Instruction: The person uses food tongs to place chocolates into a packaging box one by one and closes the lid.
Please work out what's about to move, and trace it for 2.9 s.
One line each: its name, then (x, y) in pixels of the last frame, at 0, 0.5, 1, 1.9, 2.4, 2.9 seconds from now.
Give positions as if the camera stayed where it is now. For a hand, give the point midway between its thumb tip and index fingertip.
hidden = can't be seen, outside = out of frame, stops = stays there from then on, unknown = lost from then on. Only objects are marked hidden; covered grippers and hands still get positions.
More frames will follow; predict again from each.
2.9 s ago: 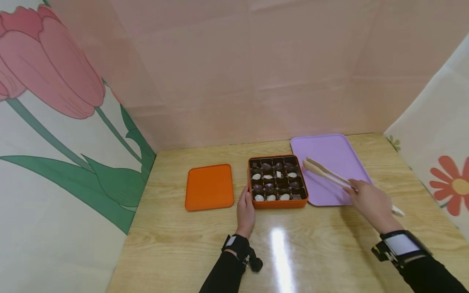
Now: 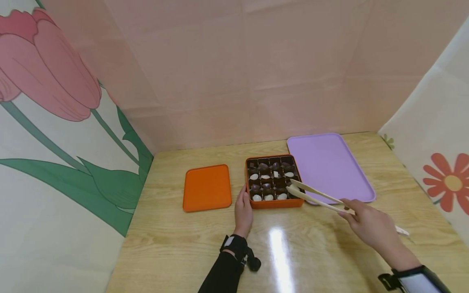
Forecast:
cream food tongs: (346, 208) (346, 208) (371, 206) (371, 208) stops
orange square box lid: (207, 188) (207, 188) (207, 188) (207, 188) (203, 187) (229, 184)
left hand: (258, 187) (258, 187) (257, 188) (235, 203) (215, 202) (223, 186)
right hand: (351, 207) (352, 207) (380, 204) (376, 207) (382, 205) (318, 196)

